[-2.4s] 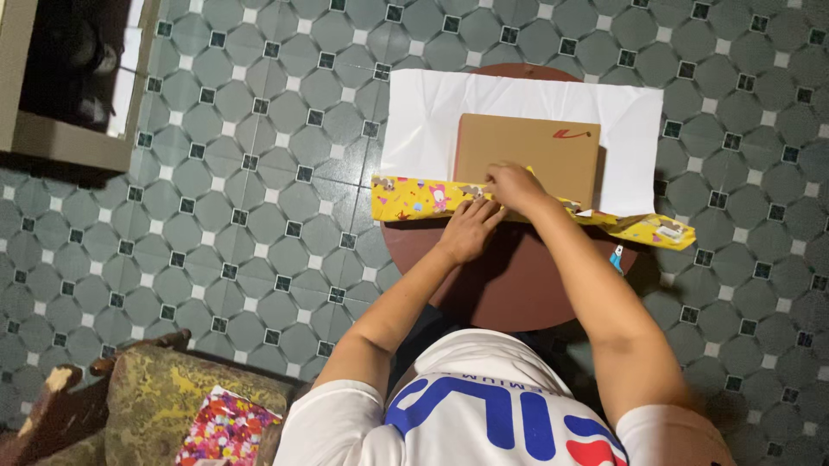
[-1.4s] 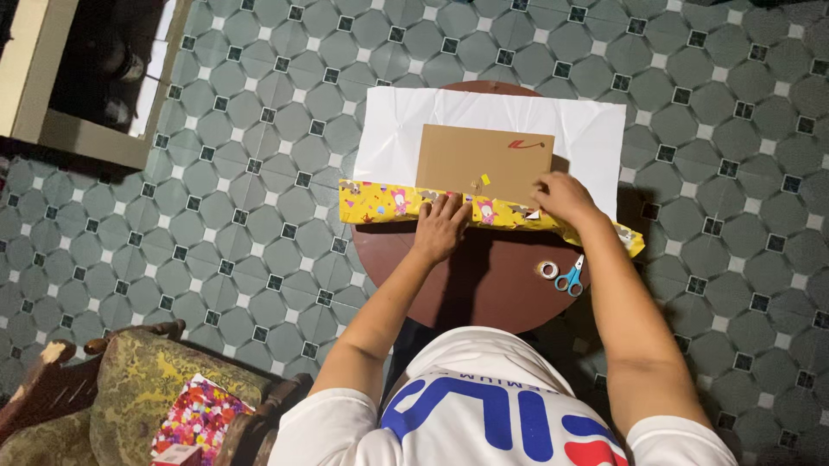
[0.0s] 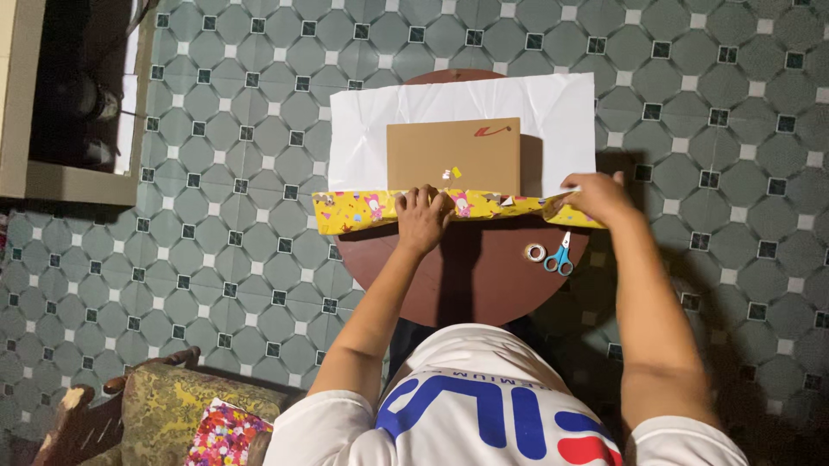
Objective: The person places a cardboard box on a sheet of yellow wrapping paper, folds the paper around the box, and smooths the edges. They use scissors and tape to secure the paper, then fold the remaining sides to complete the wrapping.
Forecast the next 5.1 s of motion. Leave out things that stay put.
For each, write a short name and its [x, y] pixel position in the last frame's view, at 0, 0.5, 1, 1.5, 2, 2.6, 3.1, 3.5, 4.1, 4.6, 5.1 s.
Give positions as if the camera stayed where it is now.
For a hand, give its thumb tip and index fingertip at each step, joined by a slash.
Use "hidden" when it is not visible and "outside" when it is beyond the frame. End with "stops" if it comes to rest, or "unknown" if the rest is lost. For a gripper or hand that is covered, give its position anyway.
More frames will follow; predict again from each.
yellow wrapping paper with white back: [461, 160] [452, 163] [448, 173] [448, 170] [457, 163] [466, 158] [468, 154] [473, 151] stops
left hand: [452, 214]/[442, 193] [452, 218]/[438, 192] [484, 237]/[492, 230] [485, 227]/[490, 216] [479, 216]/[482, 179] [417, 211]/[424, 200] [422, 192]/[431, 182] [428, 183]/[433, 176] [388, 177]/[377, 165] [351, 206]/[354, 203] [344, 204]/[334, 201]
right hand: [568, 205]/[570, 192] [581, 238]/[586, 218] [575, 233]/[573, 222] [541, 220]/[551, 195] [504, 200]/[512, 199] [536, 190]/[532, 188] [531, 186]/[530, 184] [484, 208]/[475, 195] [458, 236]/[449, 200] [465, 234]/[451, 200] [469, 230]/[451, 199]

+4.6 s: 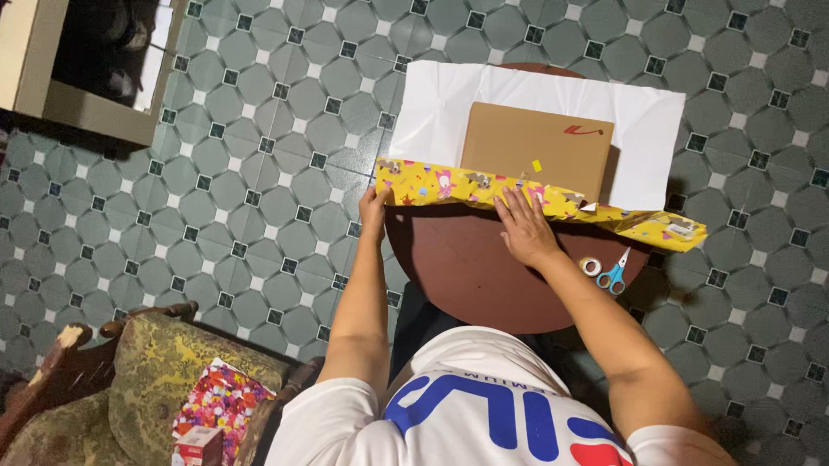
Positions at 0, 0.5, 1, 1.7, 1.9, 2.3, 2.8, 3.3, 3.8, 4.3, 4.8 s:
yellow wrapping paper with white back: [535, 154] [533, 150] [529, 151] [519, 161] [517, 160] [515, 169] [514, 168] [513, 167] [514, 164] [523, 162] [521, 161]
left hand: [386, 185]/[388, 182] [382, 182]/[371, 177] [501, 205]/[508, 183] [490, 204]/[493, 197] [489, 205]/[492, 198] [483, 208]/[489, 201] [484, 208]/[491, 202] [481, 209]/[488, 202] [497, 201]/[500, 191] [483, 206]/[490, 187] [488, 211]/[493, 184]
right hand: [504, 234]/[497, 197] [509, 231]/[498, 196] [507, 212]/[504, 204] [541, 110]/[535, 102] [539, 107]/[535, 97] [531, 111]/[534, 88] [528, 111]/[533, 93] [534, 106]/[536, 96] [541, 127]/[539, 107] [547, 190]/[558, 184] [518, 202]/[520, 197]

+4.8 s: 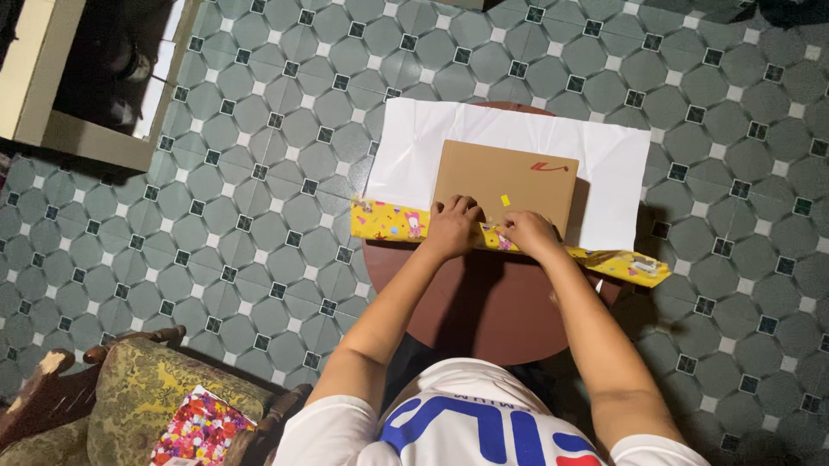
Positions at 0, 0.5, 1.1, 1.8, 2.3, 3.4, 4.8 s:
brown cardboard box: [505, 190] [505, 190] [511, 180] [512, 179] [507, 183] [502, 213] [520, 188]
left hand: [474, 238]/[479, 212] [483, 268]/[480, 226] [460, 198]/[433, 170] [453, 196]/[440, 182] [447, 185]/[434, 173] [443, 171]/[437, 166] [484, 213]/[465, 177]
right hand: [503, 230]/[505, 225] [509, 256]/[511, 253] [553, 218]/[586, 193] [545, 229]/[564, 219] [532, 243]/[560, 231] [566, 234]/[560, 232] [549, 228]/[549, 218]

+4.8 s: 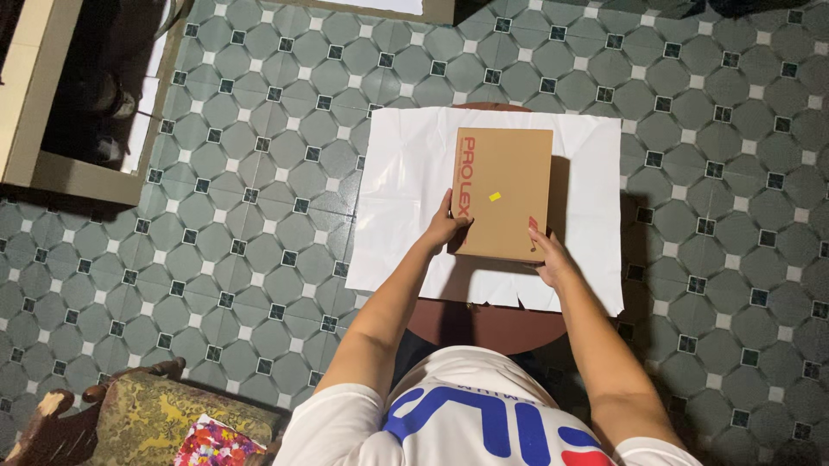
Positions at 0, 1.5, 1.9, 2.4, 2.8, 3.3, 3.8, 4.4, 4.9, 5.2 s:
left hand: [470, 220]/[450, 189] [463, 221]/[444, 190] [469, 208]/[462, 179] [479, 206]/[474, 178] [475, 206]/[469, 178] [475, 204]/[466, 177] [473, 207]/[466, 179] [474, 208]/[468, 180] [480, 210]/[437, 182] [479, 214]/[441, 189]
right hand: [532, 229]/[533, 221] [521, 232]/[519, 227] [506, 221]/[528, 194] [487, 218]/[492, 191] [489, 193]/[508, 164] [459, 166]/[463, 143] [466, 167]/[478, 139] [488, 198]/[504, 170] [498, 222]/[530, 187] [500, 224]/[532, 189]

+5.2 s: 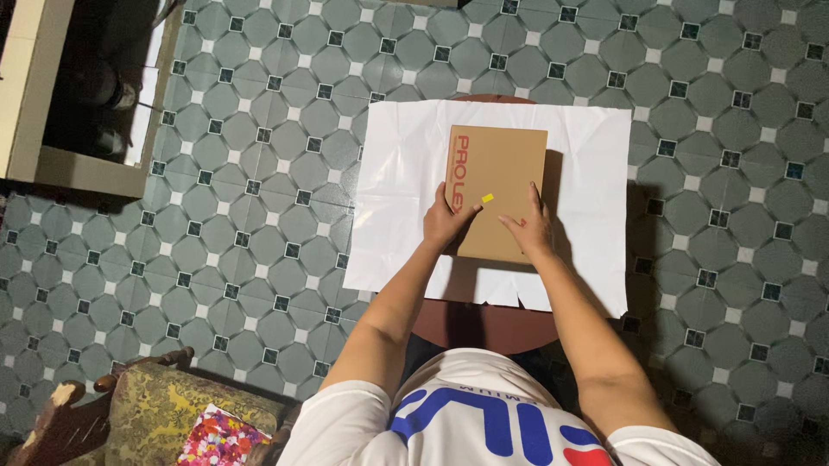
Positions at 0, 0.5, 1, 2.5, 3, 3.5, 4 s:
yellow wrapping paper with white back: [492, 205] [492, 205] [492, 205] [517, 205] [523, 206] [528, 215] [530, 209]
left hand: [479, 211]/[440, 184] [464, 198]/[435, 183] [427, 200]/[408, 190] [404, 218]/[389, 208] [438, 214]/[424, 175] [462, 227]/[460, 180] [488, 230]/[491, 185]
right hand: [502, 220]/[535, 182] [493, 216]/[517, 184] [440, 219]/[445, 188] [437, 232]/[440, 205] [455, 201]/[457, 185] [483, 198]/[481, 189] [513, 180]/[503, 186]

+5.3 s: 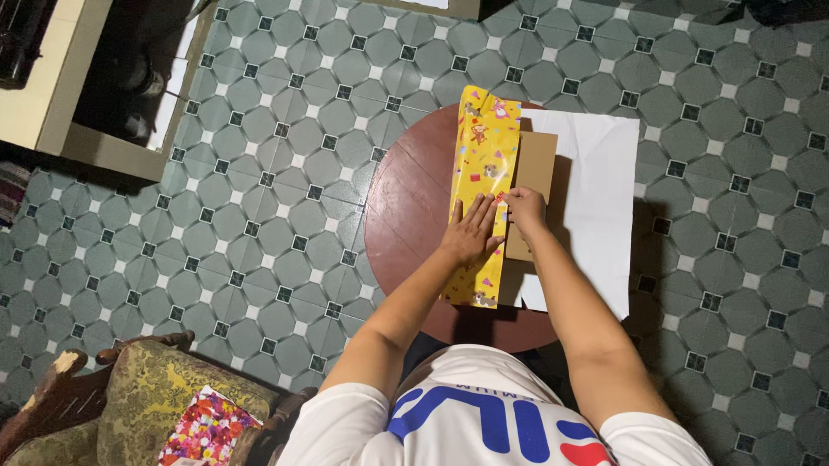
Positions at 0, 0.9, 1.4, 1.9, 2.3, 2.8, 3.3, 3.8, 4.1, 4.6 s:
brown cardboard box: [518, 194] [518, 194] [518, 194] [518, 194] [518, 194] [495, 194] [485, 199] [470, 197] [459, 199] [456, 205]
yellow wrapping paper with white back: [540, 208] [537, 222] [535, 222] [535, 222] [533, 221] [532, 221] [527, 214] [514, 203] [505, 201] [495, 198]
left hand: [502, 238]/[493, 201] [480, 247]/[476, 222] [474, 241]/[474, 223] [469, 219]/[467, 190] [470, 196]/[469, 165] [468, 195]/[444, 168] [463, 197]/[443, 179] [448, 200]/[413, 180] [446, 207]/[430, 171] [452, 202]/[454, 164]
right hand: [505, 195]/[506, 198] [473, 214]/[477, 195] [478, 220]/[476, 196] [475, 224]/[476, 196] [474, 224]/[476, 197] [475, 229]/[513, 189] [472, 230]/[497, 187] [465, 228]/[480, 180] [464, 231]/[471, 184] [467, 239]/[458, 192]

